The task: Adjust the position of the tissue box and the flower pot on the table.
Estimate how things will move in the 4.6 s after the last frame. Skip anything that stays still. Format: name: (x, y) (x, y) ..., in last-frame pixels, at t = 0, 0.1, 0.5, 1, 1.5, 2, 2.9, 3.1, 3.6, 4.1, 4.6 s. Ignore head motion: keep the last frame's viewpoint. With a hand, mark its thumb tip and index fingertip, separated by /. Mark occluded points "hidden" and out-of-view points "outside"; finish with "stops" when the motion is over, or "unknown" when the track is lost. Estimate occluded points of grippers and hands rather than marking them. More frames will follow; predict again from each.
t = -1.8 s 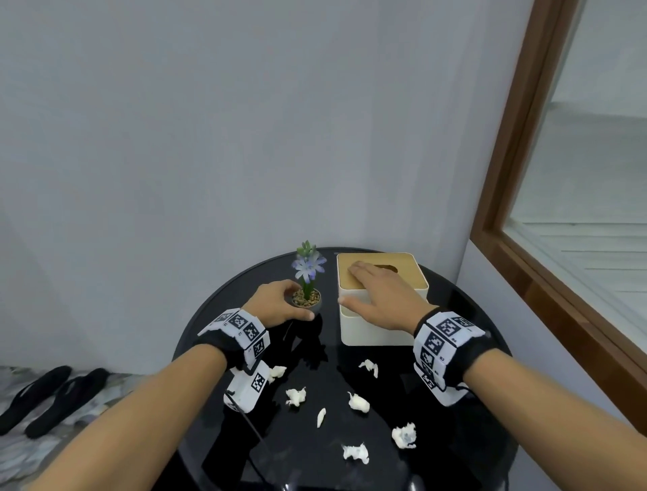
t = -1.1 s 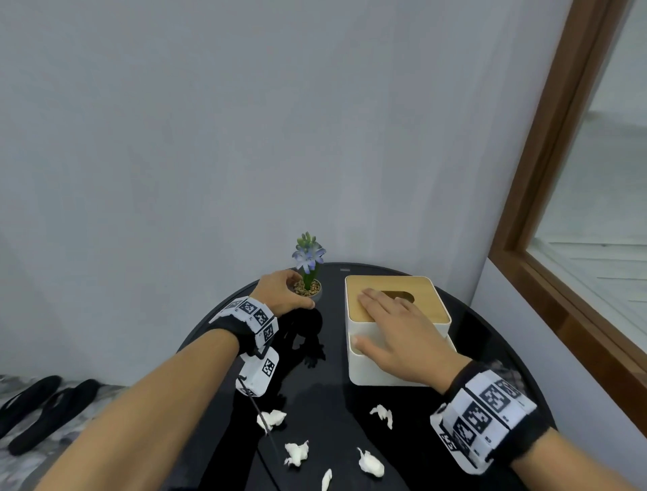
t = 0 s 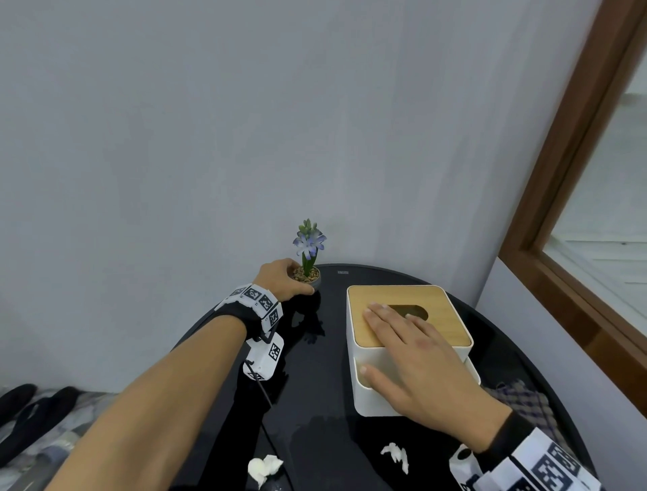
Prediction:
white tissue box with wooden lid: (409, 345) (409, 345) (409, 345) (409, 345) (403, 348) (404, 349) (388, 301) (385, 290) (380, 280) stops
left hand: (315, 292)/(302, 272) (316, 292)/(302, 271) (316, 295)/(301, 276) (310, 312)/(292, 283) (372, 376)/(350, 321) (385, 399)/(366, 351) (368, 331)/(353, 308) (365, 316)/(354, 296) (358, 302)/(350, 277) (359, 305)/(350, 280) (361, 312)/(352, 285)
right hand: (362, 369)/(366, 320) (360, 368)/(363, 316) (360, 368)/(362, 313) (367, 370)/(364, 312) (421, 373)/(432, 315) (441, 402)/(453, 349) (417, 331)/(431, 304) (411, 315)/(425, 290) (405, 304)/(418, 279) (408, 305)/(417, 281) (414, 304)/(418, 282)

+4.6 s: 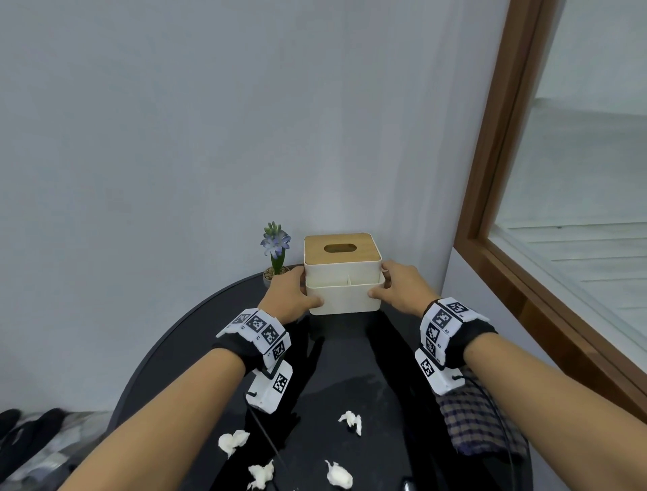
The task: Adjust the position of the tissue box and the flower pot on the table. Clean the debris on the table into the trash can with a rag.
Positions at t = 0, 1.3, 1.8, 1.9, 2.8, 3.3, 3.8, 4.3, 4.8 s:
gray checkered rag: (479, 417) (479, 417) (452, 393) (441, 394) (387, 454) (409, 490) outside outside outside
small twisted white paper scrap: (352, 421) (352, 421) (352, 421) (352, 421) (352, 421) (352, 421) (317, 468) outside outside
rounded white paper wad: (340, 476) (340, 476) (340, 476) (340, 476) (340, 476) (340, 476) (326, 490) outside outside
left hand: (323, 302)/(316, 279) outside/(297, 461) outside outside outside outside outside outside outside
right hand: (370, 292)/(375, 272) (443, 453)/(449, 395) (436, 411)/(450, 378) (437, 416)/(439, 385) (420, 449)/(404, 429) outside/(408, 472) outside/(358, 487) outside outside

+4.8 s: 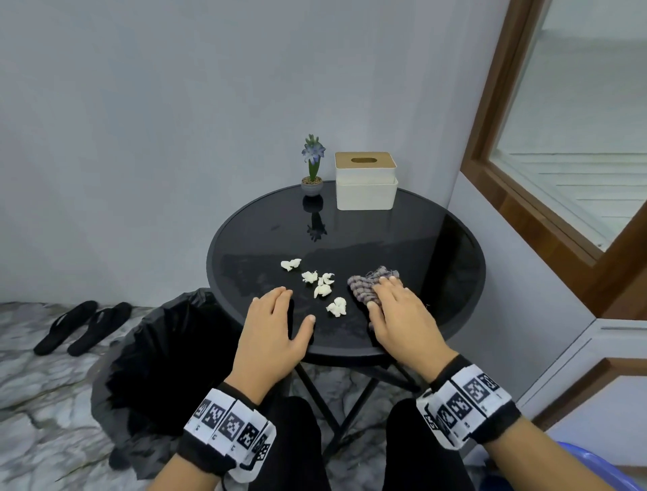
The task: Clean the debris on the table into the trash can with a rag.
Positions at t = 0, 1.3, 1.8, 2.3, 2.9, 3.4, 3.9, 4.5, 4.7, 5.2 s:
gray checkered rag: (370, 285) (344, 275) (328, 262) (297, 258) (321, 271) (320, 284) (298, 274) (263, 265) (254, 265) (209, 265)
crumpled white paper scrap: (290, 264) (290, 264) (290, 264) (282, 268) (277, 278) (277, 278) (264, 276) (232, 269) (223, 268) (186, 276)
crumpled white paper scrap: (337, 307) (337, 307) (337, 307) (337, 307) (337, 307) (304, 309) hidden hidden hidden hidden
left hand: (312, 319)/(291, 291) (297, 321)/(278, 297) (286, 322)/(267, 293) (287, 325)/(266, 292) (267, 327)/(241, 294) (260, 324)/(235, 292) (259, 325)/(235, 294) (237, 320)/(213, 289) (220, 319)/(201, 295) (189, 320)/(170, 303)
right hand: (372, 305)/(375, 290) (351, 291)/(355, 283) (327, 276)/(333, 263) (304, 268)/(298, 256) (334, 280)/(337, 278) (318, 298)/(323, 297) (284, 303)/(299, 274) (253, 292)/(265, 271) (239, 293)/(255, 267) (210, 276)/(216, 266)

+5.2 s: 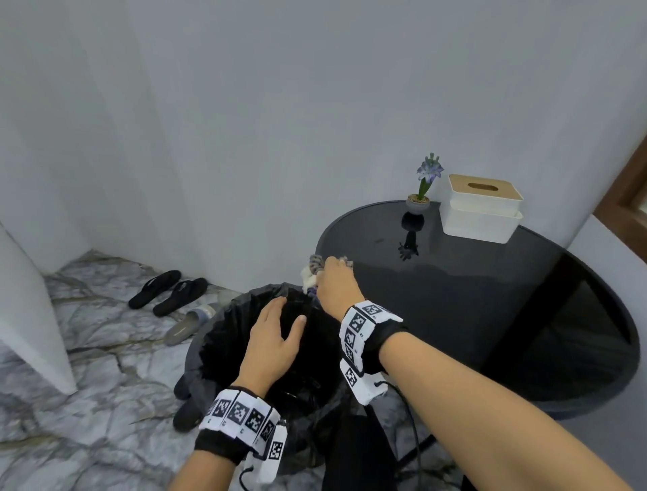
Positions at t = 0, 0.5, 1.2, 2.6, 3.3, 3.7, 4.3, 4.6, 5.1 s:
gray checkered rag: (323, 266) (351, 260) (328, 276) (373, 273) (434, 298) (370, 298) (453, 336) (489, 327) (474, 338)
left hand: (302, 316)/(283, 295) (305, 313)/(288, 292) (313, 316)/(300, 294) (343, 296)/(329, 274) (347, 301)/(333, 279) (338, 302)/(329, 278) (340, 302)/(332, 280) (354, 304)/(339, 281) (386, 300)/(367, 278)
right hand: (322, 278)/(326, 268) (366, 252)/(371, 257) (326, 286)/(326, 277) (363, 286)/(372, 265) (422, 312)/(430, 292) (365, 315)/(359, 289) (455, 364)/(439, 334) (476, 346)/(474, 322) (475, 370)/(462, 328)

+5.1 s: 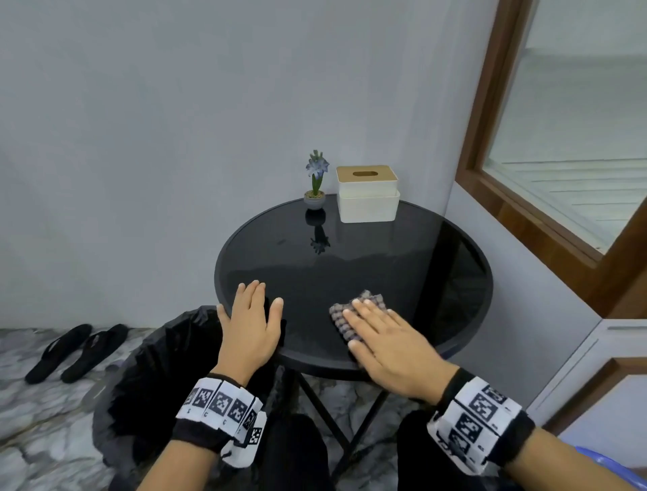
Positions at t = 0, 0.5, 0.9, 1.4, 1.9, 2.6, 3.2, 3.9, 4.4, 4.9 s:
gray checkered rag: (354, 313) (356, 282) (376, 295) (370, 269) (363, 260) (389, 258) (408, 266) (425, 270) (419, 273) (453, 254)
left hand: (277, 299)/(261, 282) (289, 302)/(272, 281) (311, 303)/(295, 281) (311, 305)/(294, 283) (312, 304)/(294, 284) (316, 306)/(299, 286) (370, 305)/(352, 280) (380, 314)/(360, 286) (377, 314)/(356, 285) (384, 317)/(362, 288)
right hand: (355, 342)/(347, 307) (345, 302)/(347, 276) (375, 317)/(368, 291) (363, 282)/(364, 264) (352, 274)/(354, 256) (380, 269)/(381, 251) (402, 279)/(400, 259) (419, 284)/(418, 260) (412, 287)/(409, 261) (442, 259)/(448, 241)

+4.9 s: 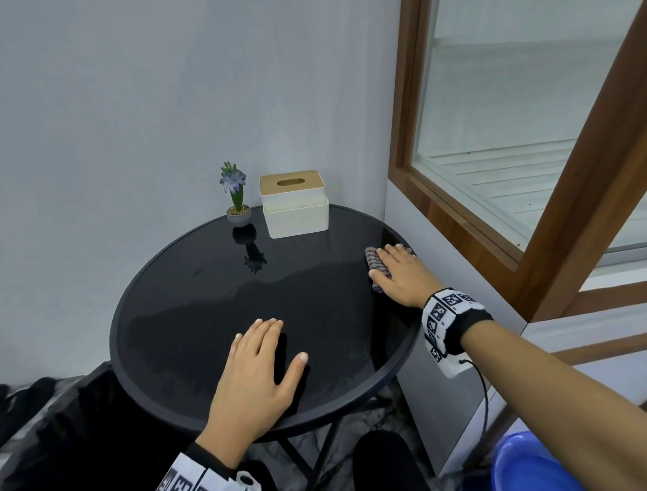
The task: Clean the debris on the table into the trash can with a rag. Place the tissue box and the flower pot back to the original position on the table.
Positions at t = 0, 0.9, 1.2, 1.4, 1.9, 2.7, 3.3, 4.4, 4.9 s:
white tissue box with wooden lid: (294, 203) (294, 203) (294, 203) (294, 203) (294, 203) (294, 203) (294, 202) (306, 225) (308, 239)
gray checkered rag: (384, 263) (379, 271) (379, 271) (379, 270) (368, 267) stops
left hand: (302, 357)/(282, 321) (301, 355)/(280, 320) (297, 350)/(277, 316) (294, 349)/(274, 315) (265, 336)/(244, 300) (255, 241)/(235, 219) (271, 213)/(255, 207) (282, 241)/(277, 225) (283, 259)/(276, 240)
right hand: (373, 270)/(380, 248) (371, 282)/(375, 256) (371, 282)/(376, 255) (372, 282)/(378, 256) (346, 286)/(350, 258) (300, 223)/(309, 203) (303, 206)/(321, 199) (319, 236)/(335, 225) (325, 253)/(341, 235)

